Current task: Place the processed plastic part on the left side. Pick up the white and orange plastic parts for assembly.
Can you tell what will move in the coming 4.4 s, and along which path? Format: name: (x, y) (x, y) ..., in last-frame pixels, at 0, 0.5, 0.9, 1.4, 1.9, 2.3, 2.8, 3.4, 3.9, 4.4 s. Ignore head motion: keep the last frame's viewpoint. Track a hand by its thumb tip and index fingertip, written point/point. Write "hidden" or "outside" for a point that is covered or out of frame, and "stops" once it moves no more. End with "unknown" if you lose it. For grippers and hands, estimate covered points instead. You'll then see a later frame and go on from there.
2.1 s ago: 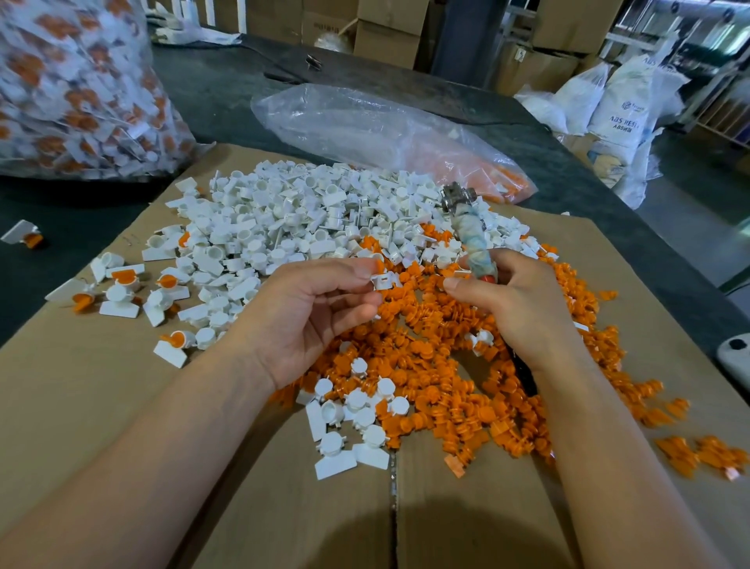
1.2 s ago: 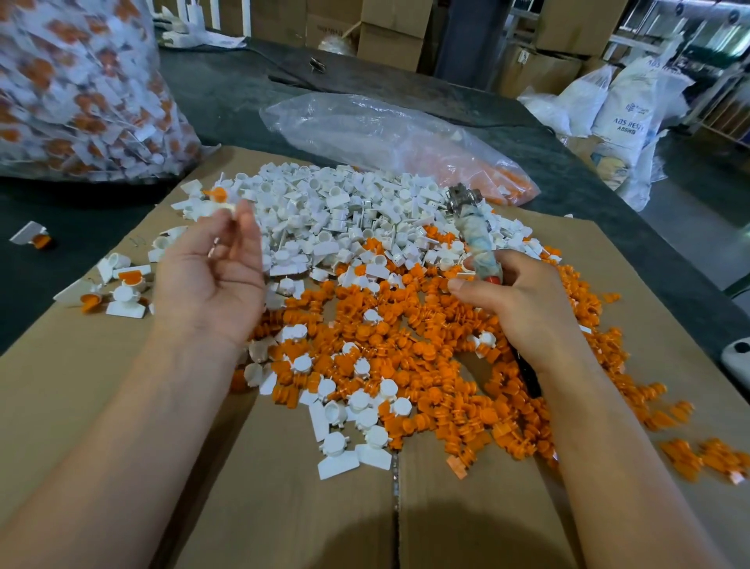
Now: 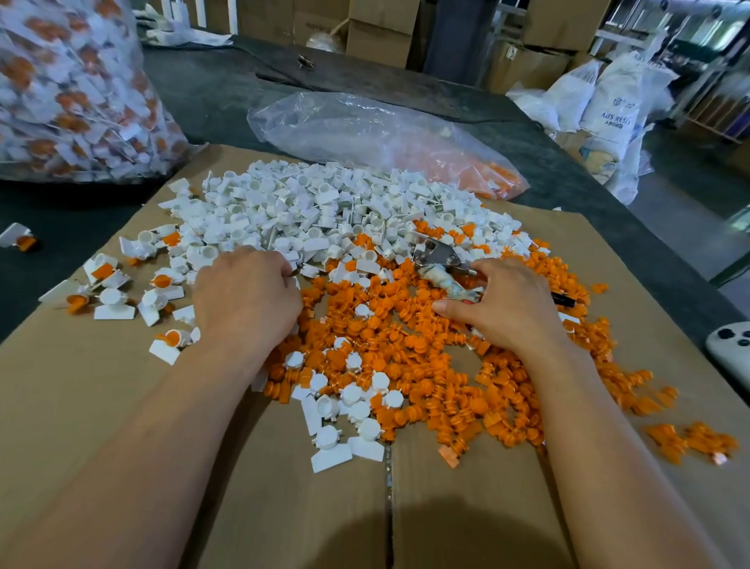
red-handled pliers with cloth wrap: (451, 278) (447, 278) (517, 299) stops
white plastic tabbed part: hidden hidden (359, 266) (367, 273) (379, 274) (387, 281) (379, 279) (382, 288) (369, 285) (364, 281)
orange plastic cap: hidden hidden hidden (409, 270) (398, 278) (401, 278) (391, 282) (392, 281) (383, 290) (380, 290)
left hand: (283, 266)/(284, 263) (340, 260)/(339, 265) (354, 282)/(356, 265) (366, 298)/(376, 274) (380, 305)/(391, 273) (388, 311)/(385, 288) (383, 310)/(393, 269) (390, 316)/(398, 278) (384, 301)/(379, 281) (373, 294)/(371, 285)
right hand: (428, 299)/(469, 255) (428, 288)/(462, 254) (383, 301)/(369, 275) (400, 273)/(396, 263) (388, 288)/(401, 266) (390, 286)/(405, 276) (378, 287)/(394, 277) (384, 286)/(395, 286) (368, 293)/(381, 284) (366, 303)/(374, 264)

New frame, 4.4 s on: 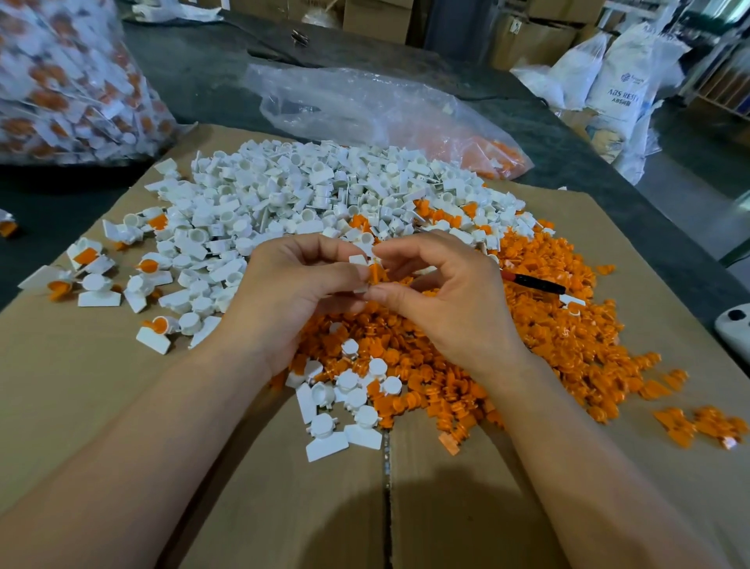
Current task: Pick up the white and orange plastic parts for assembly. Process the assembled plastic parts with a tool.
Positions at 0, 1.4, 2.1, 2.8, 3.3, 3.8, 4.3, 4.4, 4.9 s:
red-handled pliers with cloth wrap: (516, 278) (516, 278) (516, 278) (516, 278) (516, 278) (516, 278) (449, 277) (448, 276) (457, 222)
white plastic tabbed part: (360, 263) (361, 266) (358, 267) (361, 270) (362, 268) (359, 269) (356, 269) (356, 268) (347, 242)
orange plastic cap: (376, 272) (375, 273) (373, 272) (375, 275) (378, 277) (370, 269) (367, 269) (368, 268) (360, 243)
left hand: (370, 276)/(366, 267) (374, 285)/(364, 276) (371, 283)/(361, 270) (367, 287)/(367, 278) (374, 282)/(367, 277) (365, 273)/(357, 267) (364, 272)/(352, 265) (364, 272)/(352, 265) (356, 250)/(348, 244)
right hand: (361, 285)/(369, 244) (363, 284)/(369, 238) (370, 288)/(371, 234) (366, 290)/(363, 252) (365, 287)/(367, 249) (444, 283)/(468, 231) (446, 320)/(478, 260) (450, 316)/(476, 267) (477, 265)/(472, 216)

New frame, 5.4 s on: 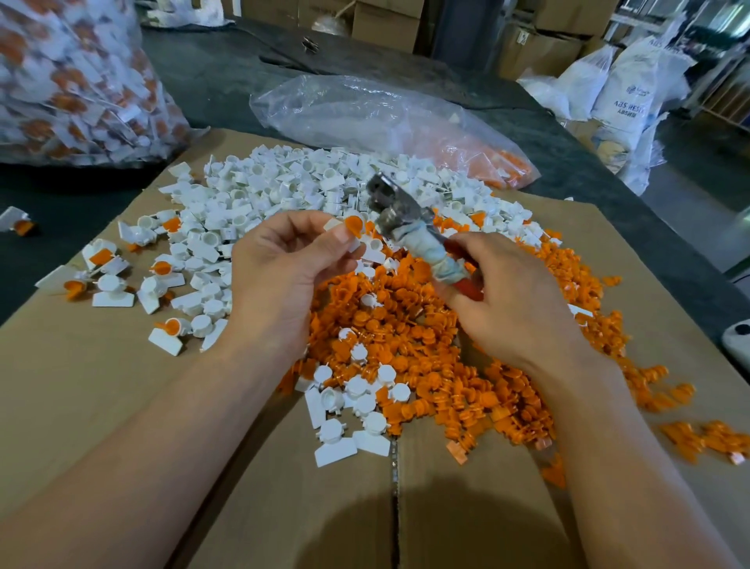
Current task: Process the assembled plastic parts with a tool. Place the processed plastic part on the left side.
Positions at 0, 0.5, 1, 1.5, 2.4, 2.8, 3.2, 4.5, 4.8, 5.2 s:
red-handled pliers with cloth wrap: (429, 249) (408, 259) (408, 265) (401, 268) (403, 263) (440, 239) (434, 271) (427, 282) stops
white plastic tabbed part: (337, 226) (333, 220) (333, 225) (328, 228) (334, 229) (368, 255) (373, 267) (139, 215) (121, 230) (121, 230)
orange plastic cap: (353, 226) (348, 220) (347, 225) (342, 229) (346, 228) (378, 252) (387, 268) (126, 217) hidden hidden
left hand: (351, 231)/(341, 223) (347, 228)/(339, 220) (348, 232)/(339, 224) (343, 230)/(336, 228) (345, 233)/(336, 231) (378, 261)/(375, 259) (380, 265)/(383, 252) (158, 222)/(168, 209) (204, 213)/(216, 212) (315, 258)/(322, 249)
right hand: (423, 274)/(434, 229) (407, 285)/(418, 241) (409, 291)/(424, 271) (402, 297)/(422, 290) (393, 296)/(418, 297) (419, 279)/(443, 269) (418, 303)/(458, 262) (410, 314)/(455, 265) stops

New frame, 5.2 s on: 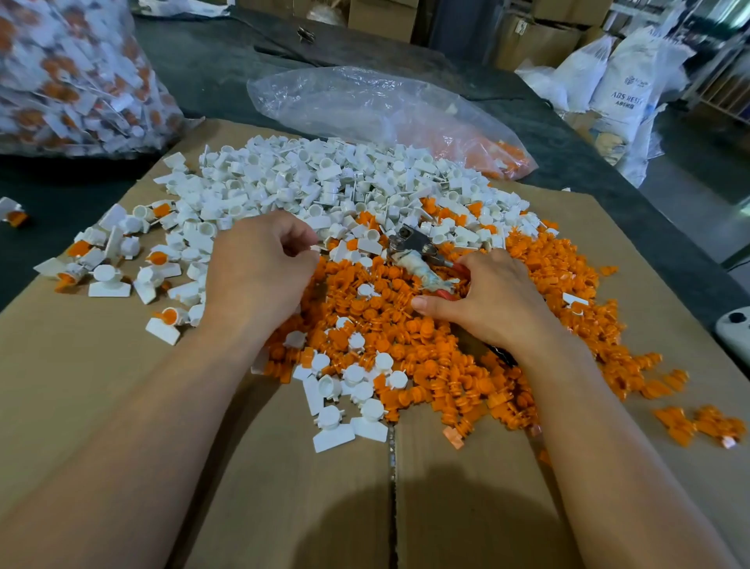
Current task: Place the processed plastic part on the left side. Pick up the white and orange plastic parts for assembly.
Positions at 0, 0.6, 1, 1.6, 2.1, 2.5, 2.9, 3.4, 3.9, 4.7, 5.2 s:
red-handled pliers with cloth wrap: (427, 269) (428, 269) (414, 237) stops
white plastic tabbed part: hidden hidden hidden (337, 236) (365, 247) (355, 249) (337, 245) (357, 246) (381, 256) (390, 271) (385, 265)
orange plastic cap: hidden hidden hidden hidden hidden hidden hidden hidden (399, 253) (401, 271) (398, 267)
left hand: (312, 247)/(319, 238) (305, 249)/(324, 218) (304, 253)/(325, 245) (330, 213)/(350, 221) (361, 265)/(372, 232) (354, 273)/(368, 227) (376, 256)/(352, 235) (372, 259)/(372, 226) (383, 280)/(392, 244) (403, 290)/(402, 252) (398, 282)/(401, 253)
right hand: (407, 299)/(451, 255) (411, 286)/(452, 247) (433, 249)/(461, 227) (380, 295)/(373, 272) (373, 298)/(361, 281) (374, 299)/(363, 285) (383, 292)/(373, 290) (402, 274)/(402, 264) (396, 253)/(405, 236) (388, 268)/(398, 265) (387, 268)/(394, 261)

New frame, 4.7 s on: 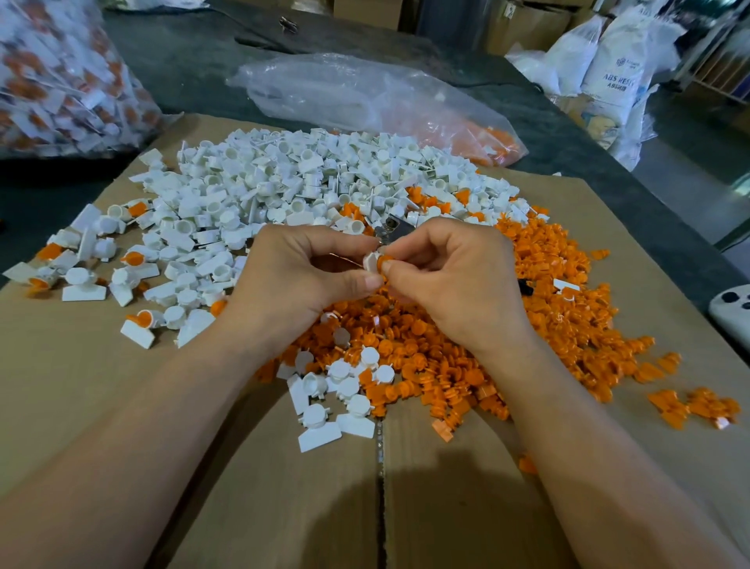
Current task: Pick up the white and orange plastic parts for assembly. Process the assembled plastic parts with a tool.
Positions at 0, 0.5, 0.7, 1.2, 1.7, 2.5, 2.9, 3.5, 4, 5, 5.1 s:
red-handled pliers with cloth wrap: (396, 230) (396, 230) (396, 230) (396, 230) (396, 230) (396, 230) (396, 230) (396, 230) (396, 230) (416, 262) (424, 257)
white plastic tabbed part: (371, 263) (366, 257) (355, 250) (349, 249) (351, 252) (349, 248) (354, 243) (355, 253) (355, 255) (347, 256) (346, 254)
orange plastic cap: (383, 263) (380, 259) (372, 258) (368, 257) (367, 260) (368, 255) (371, 256) (371, 260) (368, 255) (360, 253) (358, 249)
left hand: (386, 282)/(383, 244) (380, 274)/(383, 244) (367, 262)/(378, 239) (359, 262)/(359, 251) (359, 265)/(361, 257) (360, 259)/(357, 250) (366, 256)/(352, 211) (366, 261)/(352, 214) (362, 258)/(347, 212) (356, 253)/(342, 207) (355, 251)/(341, 207)
right hand: (371, 260)/(379, 257) (370, 260)/(375, 253) (364, 265)/(369, 248) (359, 268)/(355, 226) (361, 273)/(356, 238) (364, 271)/(358, 237) (362, 269)/(371, 227) (362, 271)/(366, 235) (409, 250)/(413, 208) (430, 295)/(447, 251) (442, 288)/(454, 229)

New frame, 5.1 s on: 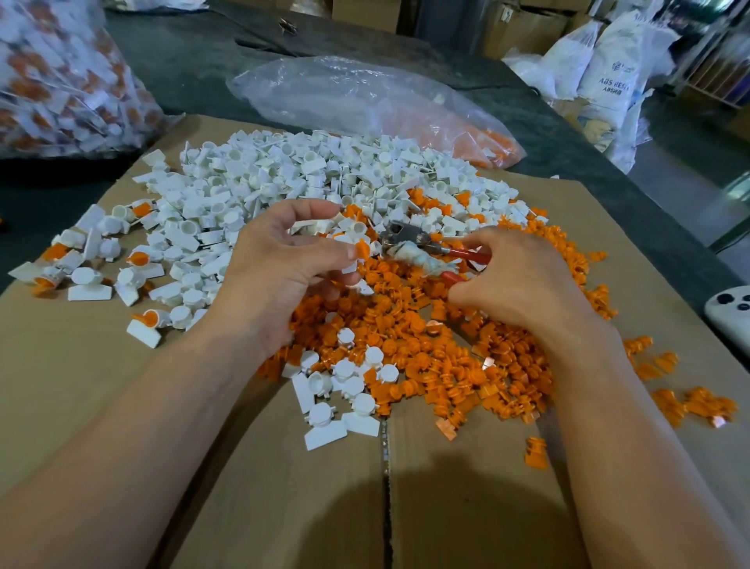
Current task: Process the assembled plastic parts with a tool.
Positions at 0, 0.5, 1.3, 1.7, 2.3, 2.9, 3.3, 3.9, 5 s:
red-handled pliers with cloth wrap: (427, 258) (438, 209) (387, 241) (385, 244) (385, 247) (376, 249) (375, 251) (401, 232) (394, 233)
white plastic tabbed part: (350, 255) (330, 224) (303, 204) (303, 205) (309, 210) (305, 214) (305, 215) (258, 192) hidden
orange plastic cap: (362, 250) (346, 227) (319, 202) (319, 203) (325, 210) (318, 213) (318, 214) (242, 180) hidden
left hand: (359, 252)/(345, 208) (342, 230)/(326, 188) (317, 203)/(292, 171) (317, 207)/(292, 174) (323, 211)/(301, 178) (319, 215)/(294, 181) (320, 218)/(293, 188) (245, 184)/(258, 189) (386, 261)/(392, 243)
right hand: (443, 288)/(455, 231) (434, 237)/(447, 208) (390, 270)/(398, 215) (387, 274)/(396, 226) (388, 276)/(408, 258) (387, 284)/(400, 270) (388, 283)/(399, 270) (403, 263)/(422, 230) (380, 264)/(412, 240)

